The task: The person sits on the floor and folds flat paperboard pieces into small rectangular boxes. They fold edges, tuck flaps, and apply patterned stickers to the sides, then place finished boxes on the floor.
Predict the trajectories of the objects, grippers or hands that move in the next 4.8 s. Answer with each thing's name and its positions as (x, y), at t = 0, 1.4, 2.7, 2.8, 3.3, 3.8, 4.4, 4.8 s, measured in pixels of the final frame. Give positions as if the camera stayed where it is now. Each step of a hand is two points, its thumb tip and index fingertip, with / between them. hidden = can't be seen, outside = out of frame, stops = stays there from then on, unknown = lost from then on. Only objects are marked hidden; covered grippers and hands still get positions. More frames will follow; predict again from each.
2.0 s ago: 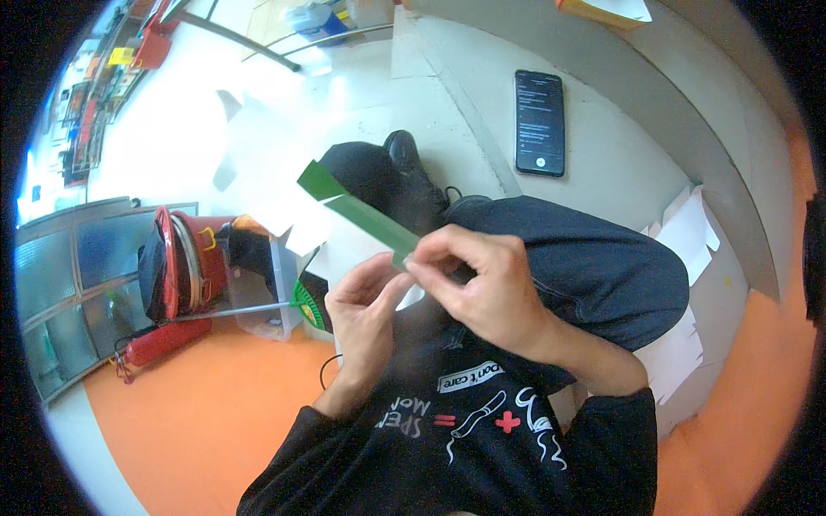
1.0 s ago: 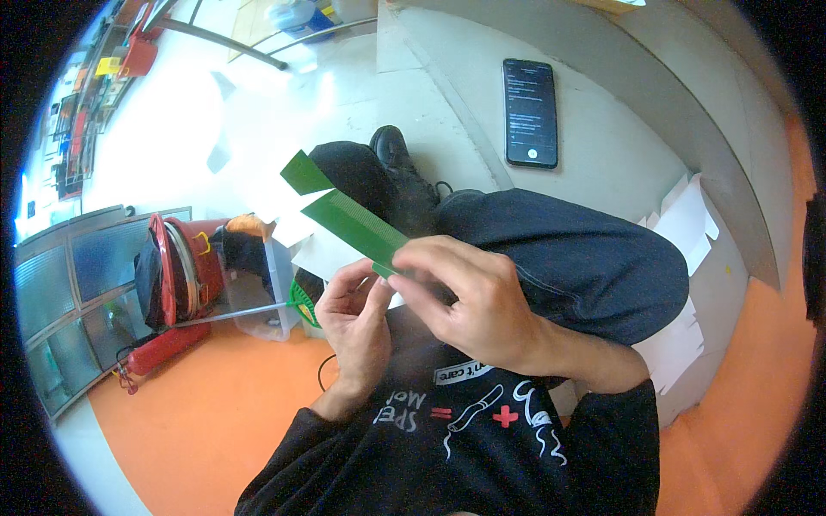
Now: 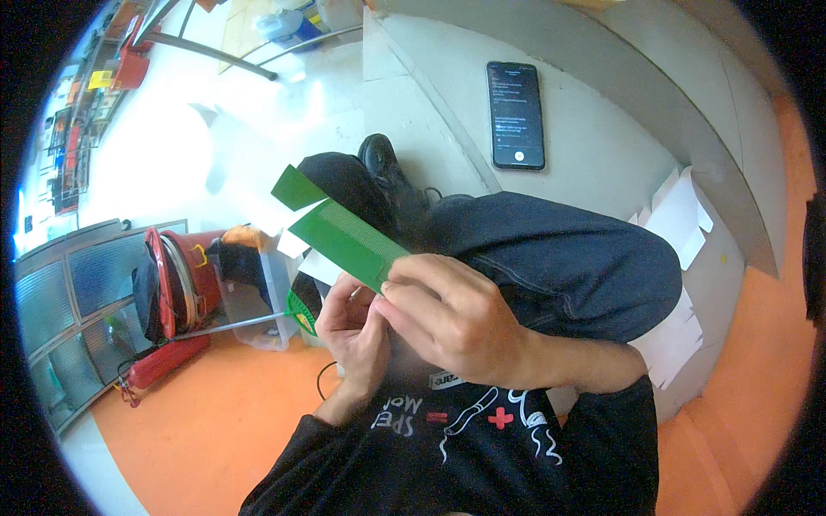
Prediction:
printed paperboard box blank: (323, 239) (321, 227) (330, 205) (331, 204) (323, 216) (324, 206) (326, 201) (315, 226)
left hand: (381, 295)/(367, 272) (342, 266)/(324, 235) (358, 225)/(353, 215) (355, 223)/(352, 213) (341, 231)/(336, 223) (359, 229)/(351, 216) (367, 234)/(359, 219) (355, 253)/(349, 242)
right hand: (390, 308)/(396, 295) (410, 270)/(418, 242) (386, 206)/(391, 195) (386, 210)/(390, 197) (381, 222)/(386, 198) (392, 212)/(392, 201) (385, 226)/(388, 214) (374, 248)/(380, 231)

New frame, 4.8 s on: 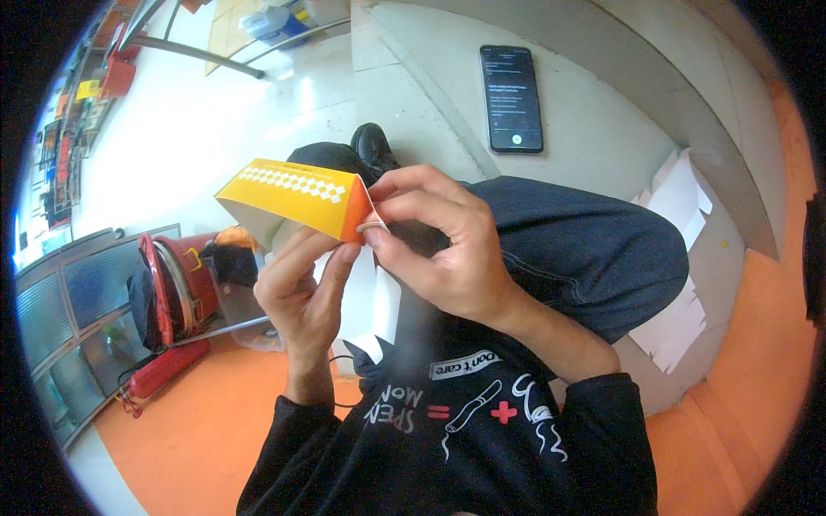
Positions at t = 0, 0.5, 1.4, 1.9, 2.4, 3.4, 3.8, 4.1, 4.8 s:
printed paperboard box blank: (310, 217) (314, 225) (316, 215) (322, 212) (337, 209) (329, 234) (323, 248) (332, 241) (344, 236)
left hand: (353, 244)/(346, 233) (351, 248)/(344, 241) (361, 246)/(352, 228) (366, 248)/(355, 242) (382, 253)/(369, 237) (355, 258)/(352, 240) (346, 270)/(339, 247) (352, 264)/(345, 243) (361, 263)/(353, 239)
right hand: (373, 237)/(380, 219) (370, 243)/(375, 230) (383, 238)/(390, 222) (387, 236)/(390, 224) (402, 232)/(399, 218) (389, 257)/(392, 241) (385, 268)/(387, 249) (380, 273)/(386, 255) (380, 274)/(389, 254)

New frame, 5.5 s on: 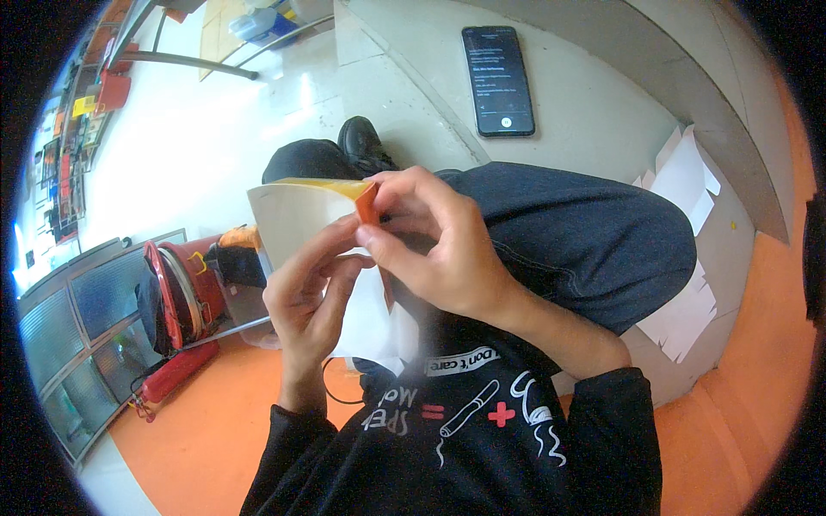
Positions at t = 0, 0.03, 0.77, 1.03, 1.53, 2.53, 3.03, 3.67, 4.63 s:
printed paperboard box blank: (320, 219) (319, 213) (299, 221) (305, 217) (317, 216) (325, 239) (327, 251) (330, 251) (315, 226)
left hand: (348, 260)/(344, 231) (350, 257)/(346, 226) (347, 260)/(329, 227) (355, 262)/(347, 246) (357, 251)/(354, 237) (274, 274)/(253, 270) (272, 262)/(277, 258) (293, 279)/(282, 258) (378, 276)/(358, 252)
right hand: (365, 224)/(378, 199) (365, 215)/(379, 191) (341, 257)/(336, 214) (341, 260)/(358, 220) (377, 213)/(381, 193) (368, 217)/(377, 203) (365, 238)/(370, 222) (367, 256)/(366, 231) (357, 241)/(367, 219)

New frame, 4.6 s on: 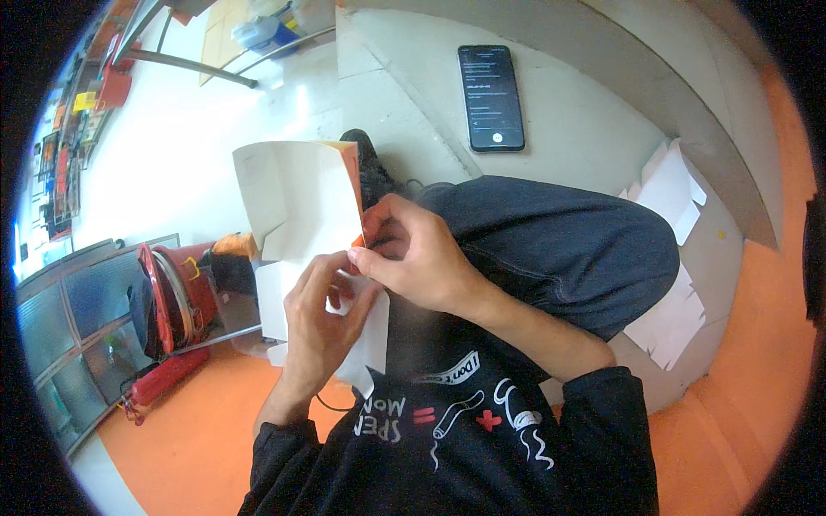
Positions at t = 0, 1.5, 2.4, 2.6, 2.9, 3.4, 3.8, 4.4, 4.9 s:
printed paperboard box blank: (314, 239) (320, 217) (325, 239) (319, 223) (316, 243) (313, 264) (320, 261) (332, 258) (334, 265)
left hand: (373, 288)/(354, 264) (371, 249)/(367, 227) (363, 241)/(358, 215) (372, 243)/(361, 217) (356, 249)/(341, 228) (348, 252)/(326, 232) (358, 263)/(330, 232) (368, 256)/(345, 230) (370, 259)/(341, 234)
right hand: (353, 254)/(363, 233) (385, 235)/(385, 222) (387, 237)/(381, 217) (381, 242)/(381, 220) (377, 256)/(377, 236) (370, 270)/(366, 252) (376, 259)/(372, 242) (384, 253)/(380, 241) (398, 252)/(392, 243)

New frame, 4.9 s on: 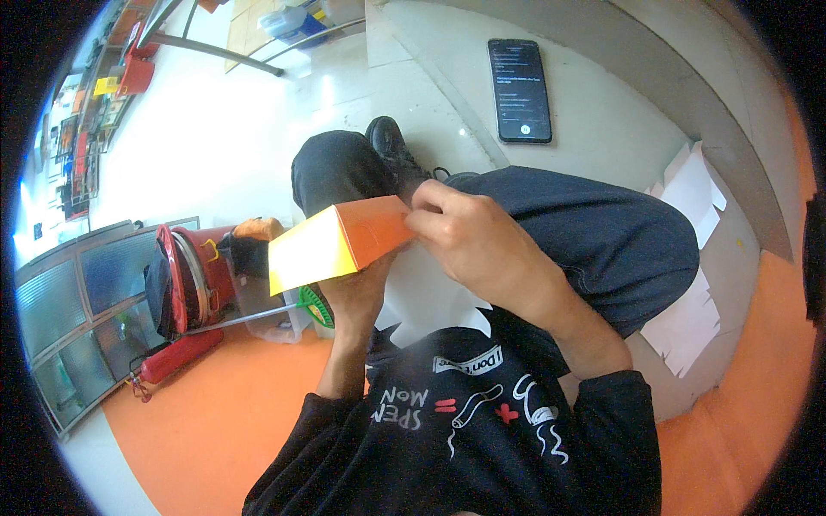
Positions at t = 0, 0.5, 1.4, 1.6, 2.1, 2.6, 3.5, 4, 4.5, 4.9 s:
printed paperboard box blank: (361, 243) (358, 235) (353, 229) (359, 244) (353, 226) (350, 228) (355, 241) (344, 233) (345, 241) (335, 227)
left hand: (397, 240)/(369, 213) (388, 244)/(379, 231) (393, 242)/(381, 222) (397, 240)/(381, 221) (396, 234)/(386, 212) (396, 235)/(385, 218) (396, 243)/(386, 223) (390, 246)/(384, 226) (390, 241)/(381, 221) (389, 255)/(378, 220)
right hand: (427, 233)/(421, 224) (413, 237)/(409, 226) (406, 230)/(400, 217) (414, 230)/(404, 217) (412, 222)/(406, 208) (409, 226)/(403, 214) (404, 241)/(404, 229) (399, 246)/(400, 230) (406, 248)/(403, 232) (393, 240)/(391, 195)

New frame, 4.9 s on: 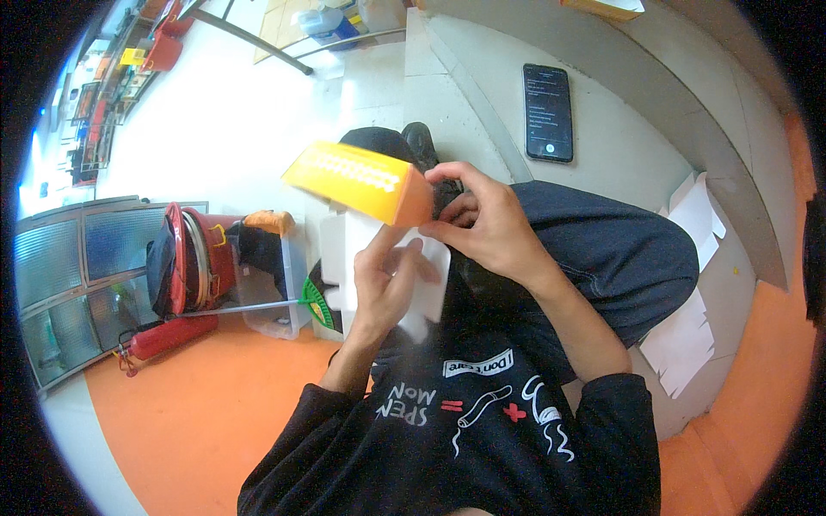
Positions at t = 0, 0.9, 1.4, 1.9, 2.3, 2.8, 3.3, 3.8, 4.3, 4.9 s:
printed paperboard box blank: (372, 213) (376, 241) (334, 237) (379, 182) (371, 166) (393, 183) (397, 191) (395, 192) (401, 182) (401, 175)
left hand: (418, 246)/(411, 214) (356, 182)/(354, 161) (373, 160)/(388, 141) (407, 197)/(412, 179) (404, 176)/(404, 159) (415, 175)/(415, 166) (423, 182)/(418, 174) (430, 189)/(421, 180) (427, 177)/(428, 166) (434, 188)/(431, 169)
right hand: (427, 230)/(430, 190) (421, 247)/(426, 148) (423, 239)/(432, 145) (429, 215)/(464, 186) (441, 209)/(455, 182) (466, 179)/(471, 172) (463, 179)/(473, 177) (463, 183)/(471, 175) (465, 187)/(473, 174) (457, 195)/(471, 179)

